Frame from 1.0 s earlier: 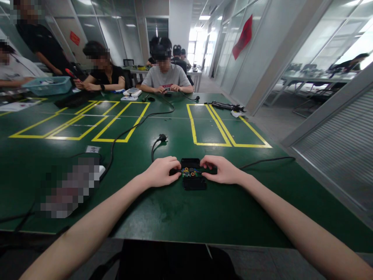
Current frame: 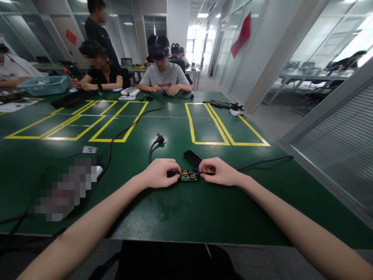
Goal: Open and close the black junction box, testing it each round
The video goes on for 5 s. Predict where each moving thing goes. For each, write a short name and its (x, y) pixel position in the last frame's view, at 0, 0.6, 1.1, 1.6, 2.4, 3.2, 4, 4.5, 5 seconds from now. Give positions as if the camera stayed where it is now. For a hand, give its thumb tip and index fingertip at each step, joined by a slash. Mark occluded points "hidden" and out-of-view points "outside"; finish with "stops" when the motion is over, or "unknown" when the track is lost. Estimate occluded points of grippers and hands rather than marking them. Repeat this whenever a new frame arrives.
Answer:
black junction box cover: (192, 158) (192, 158) (192, 158) (192, 158) (186, 165) (185, 170) (187, 171) (188, 171) (185, 167)
black junction box base: (189, 181) (187, 176) (187, 177) (186, 177) (187, 179) (187, 179) (188, 176) (188, 176) (186, 173)
left hand: (178, 176)/(180, 176) (175, 171)/(177, 172) (176, 171)/(176, 173) (177, 171)/(172, 176) (178, 165)/(179, 164) (176, 170)/(179, 167) (183, 177)/(181, 169) (188, 179)/(185, 171) (187, 175)/(188, 165)
right hand: (202, 177)/(202, 176) (199, 172)/(198, 174) (198, 173)/(199, 177) (196, 161)/(201, 165) (193, 165)/(191, 161) (193, 172)/(194, 172) (190, 178)/(186, 171) stops

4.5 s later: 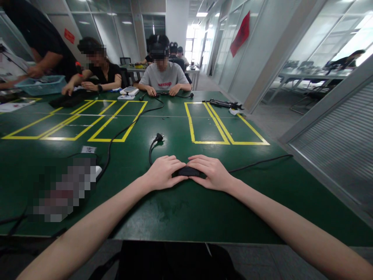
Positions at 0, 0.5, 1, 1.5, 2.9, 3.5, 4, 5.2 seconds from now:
circuit board with black power cord: (188, 173) (186, 169) (187, 170) (187, 173) (192, 173) (245, 134) (247, 138) (247, 139)
black junction box cover: (188, 170) (185, 166) (187, 169) (186, 171) (192, 171) (245, 132) (247, 137) (247, 137)
black junction box base: (188, 175) (186, 172) (187, 172) (187, 176) (192, 176) (245, 136) (246, 140) (246, 141)
left hand: (188, 179)/(185, 170) (187, 174)/(187, 164) (187, 174)/(184, 172) (188, 176)/(180, 175) (192, 181)/(191, 166) (184, 172)/(185, 171) stops
right hand: (190, 176)/(184, 170) (191, 175)/(185, 171) (188, 177)/(187, 170) (190, 170)/(185, 171) (195, 175)/(197, 172) (238, 130)/(246, 133) (241, 139)/(247, 137) (243, 140)/(246, 139)

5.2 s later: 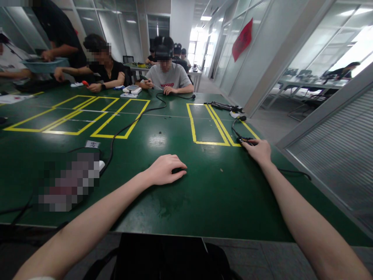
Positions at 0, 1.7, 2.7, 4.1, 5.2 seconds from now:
circuit board with black power cord: (247, 142) (247, 142) (188, 178) (185, 172) (186, 174)
black junction box cover: (247, 140) (237, 141) (188, 169) (184, 158) (184, 158)
black junction box base: (245, 144) hidden (188, 189) (188, 189) (187, 179)
left hand: (185, 172)/(187, 171) (185, 173)/(185, 173) (188, 186)/(184, 175) (174, 171)/(174, 172) (179, 174)/(176, 176)
right hand: (242, 143)/(246, 142) (240, 144)/(244, 142) (195, 174)/(200, 177) (194, 174)/(194, 173) (200, 176)/(200, 179)

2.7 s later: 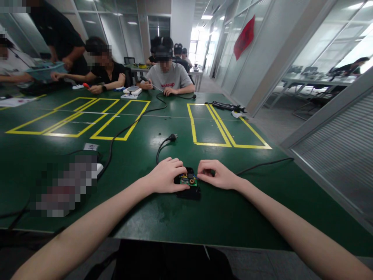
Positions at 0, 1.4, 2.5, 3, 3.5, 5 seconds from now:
circuit board with black power cord: (188, 180) (185, 174) (187, 177) (185, 172) stops
black junction box cover: (188, 170) (184, 160) (184, 160) (184, 160) (185, 162) (185, 169)
black junction box base: (189, 194) (189, 194) (187, 181) (185, 176) stops
left hand: (188, 189)/(184, 178) (174, 173)/(174, 174) (178, 177)/(176, 178) (177, 170)/(172, 175) (175, 162)/(174, 164) (178, 168)/(174, 170)
right hand: (195, 177)/(200, 180) (194, 176)/(194, 175) (200, 178)/(200, 182) (199, 173)/(194, 175) (194, 164)/(194, 164) (195, 175)/(198, 172)

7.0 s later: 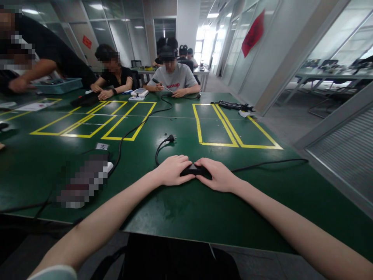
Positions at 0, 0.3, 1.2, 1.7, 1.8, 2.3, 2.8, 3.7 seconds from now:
circuit board with black power cord: (194, 172) (193, 173) (191, 169) (193, 168) (194, 168) (193, 168) (194, 167) (258, 137)
black junction box cover: (194, 170) (193, 172) (191, 166) (193, 165) (194, 165) (193, 167) (194, 166) (258, 136)
black junction box base: (194, 175) (193, 177) (191, 173) (193, 170) (194, 170) (193, 171) (193, 170) (257, 140)
left hand: (194, 178)/(191, 169) (191, 178)/(189, 173) (194, 174)/(191, 164) (192, 171)/(192, 165) (192, 173)/(191, 166) (192, 175)/(188, 167) (193, 172)/(188, 169) (190, 171)/(192, 169)
right hand: (197, 177)/(195, 170) (195, 179)/(192, 172) (199, 172)/(192, 164) (195, 175)/(192, 165) (196, 171)/(193, 167) (196, 173)/(196, 168) (197, 174)/(188, 162) (253, 137)/(257, 132)

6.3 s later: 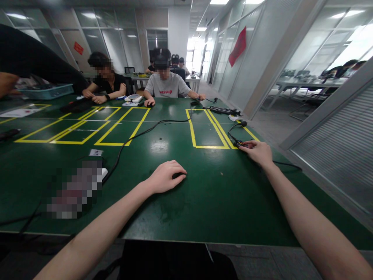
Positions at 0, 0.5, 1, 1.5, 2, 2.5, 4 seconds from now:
circuit board with black power cord: (246, 145) (246, 143) (247, 145) (195, 179) (196, 173) (192, 178) (188, 175)
black junction box cover: (241, 143) (238, 144) (237, 145) (182, 178) (182, 174) (185, 162) (185, 162)
black junction box base: hidden hidden hidden (196, 192) (192, 196) (192, 196) (188, 180)
left hand: (185, 176)/(187, 177) (185, 177)/(187, 177) (185, 177)/(187, 177) (192, 190)/(189, 177) (188, 188)/(190, 168) (187, 187)/(191, 172) (178, 175)/(179, 176)
right hand: (238, 146)/(241, 145) (241, 145)/(245, 141) (240, 147)/(243, 144) (194, 187)/(188, 177) (195, 180)/(192, 173) (193, 186)/(187, 172) (197, 175)/(198, 177)

